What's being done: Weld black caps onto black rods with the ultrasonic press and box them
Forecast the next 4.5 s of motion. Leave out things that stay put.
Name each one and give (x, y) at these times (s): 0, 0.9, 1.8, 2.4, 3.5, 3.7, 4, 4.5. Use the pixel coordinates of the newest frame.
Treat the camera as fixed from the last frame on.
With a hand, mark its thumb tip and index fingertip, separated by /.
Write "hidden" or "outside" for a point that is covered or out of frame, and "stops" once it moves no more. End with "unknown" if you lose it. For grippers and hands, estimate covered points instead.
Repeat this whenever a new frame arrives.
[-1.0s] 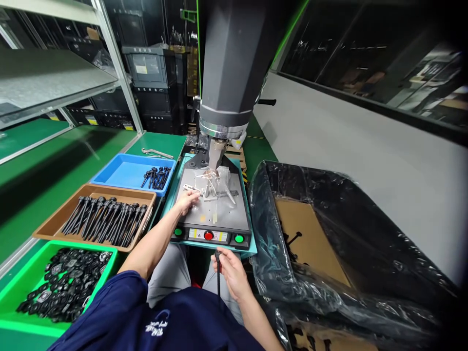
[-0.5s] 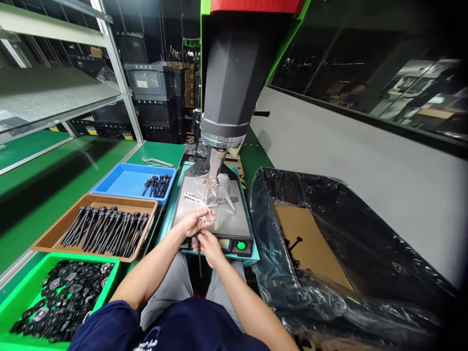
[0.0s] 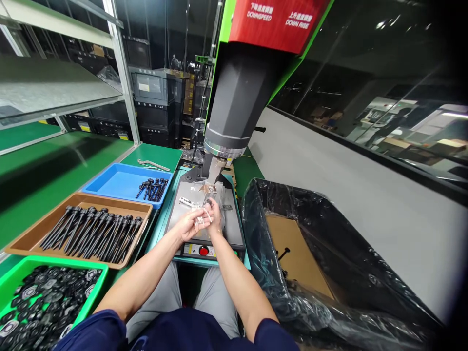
black rod with cap: (207, 205) (208, 195) stops
left hand: (204, 211)/(207, 210) (206, 207)/(207, 208) (205, 208)/(206, 210) (202, 209)/(202, 210) (202, 212)/(203, 213) (201, 214)/(201, 216) (188, 215)/(187, 213) (169, 238)/(161, 227)
right hand: (209, 203)/(210, 198) (211, 189)/(212, 185) (214, 189)/(215, 184) unknown

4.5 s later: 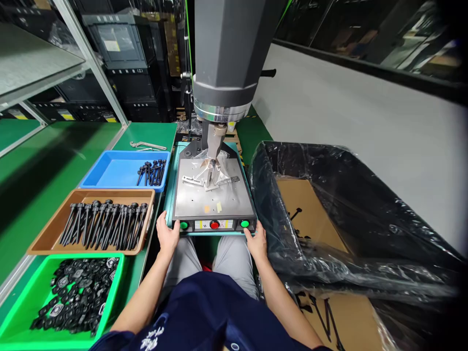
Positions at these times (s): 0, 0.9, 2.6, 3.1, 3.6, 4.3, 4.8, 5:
black rod with cap: (211, 171) (211, 171) (211, 171) (213, 168) (208, 170) (201, 254) (210, 223) (206, 223)
clear plastic film: (212, 174) (212, 174) (214, 181) (221, 179) (216, 175) (217, 183) (218, 178) (218, 178)
left hand: (178, 219)/(168, 210) (180, 225)/(173, 217) (213, 187)/(211, 183) (215, 186)/(213, 180) (209, 182)/(206, 169) (199, 188)/(202, 188) (188, 196)/(184, 191) (206, 224)/(204, 213)
right hand: (247, 227)/(256, 219) (246, 226)/(255, 219) (195, 208)/(194, 206) (213, 168)/(215, 160) (213, 161)/(214, 159) (200, 227)/(201, 228) (212, 225)/(214, 214) (209, 229)/(214, 219)

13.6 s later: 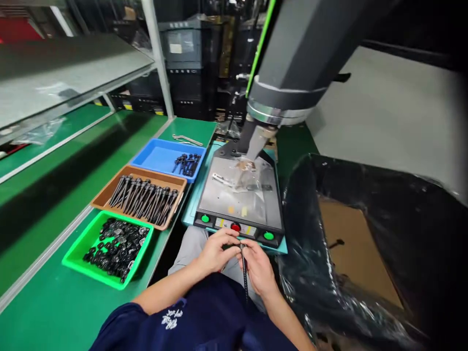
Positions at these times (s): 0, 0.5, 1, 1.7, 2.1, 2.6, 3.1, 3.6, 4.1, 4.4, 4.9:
black rod with cap: (244, 270) (253, 276) (229, 244) (253, 181) (251, 168) (247, 168) stops
left hand: (240, 249)/(241, 245) (229, 180)/(222, 170) (240, 184)/(239, 177) (243, 183)/(238, 173) (245, 181)/(242, 172) (244, 181)/(242, 173) (244, 183)/(242, 174) (245, 184)/(241, 175) (244, 186)/(241, 178) (243, 187)/(239, 180) (216, 199)/(211, 193)
right hand: (243, 245)/(239, 241) (249, 246)/(243, 238) (223, 216)/(220, 212) (248, 178)/(250, 172) (249, 168)/(251, 162) (251, 163)/(249, 160) unknown

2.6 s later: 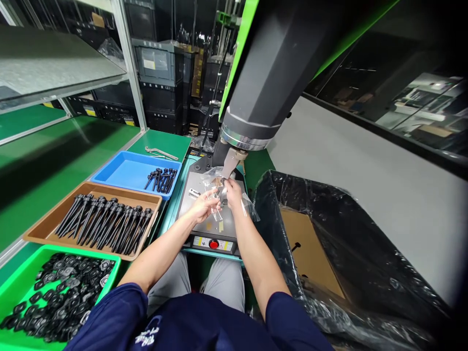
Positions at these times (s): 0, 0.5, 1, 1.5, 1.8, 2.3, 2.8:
left hand: (220, 199)/(218, 190) (221, 200)/(218, 191) (221, 202)/(217, 191) (221, 203)/(217, 195) (219, 204)/(215, 196) (193, 218)/(188, 211) (191, 214)/(189, 206)

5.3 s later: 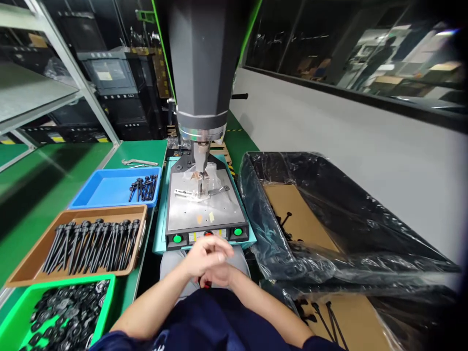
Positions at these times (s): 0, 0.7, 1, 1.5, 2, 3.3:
black rod with cap: (200, 182) (200, 182) (200, 182) (202, 180) (201, 181) (201, 233)
left hand: (225, 253)/(229, 250) (199, 201)/(196, 197) (203, 198)/(198, 185) (203, 193)/(199, 182) (202, 190)/(193, 177) (208, 241)/(208, 235)
right hand: (201, 261)/(198, 265) (202, 249)/(199, 250) (189, 223)/(188, 218) (202, 183)/(204, 173) (203, 175)/(202, 172) (199, 237)/(206, 227)

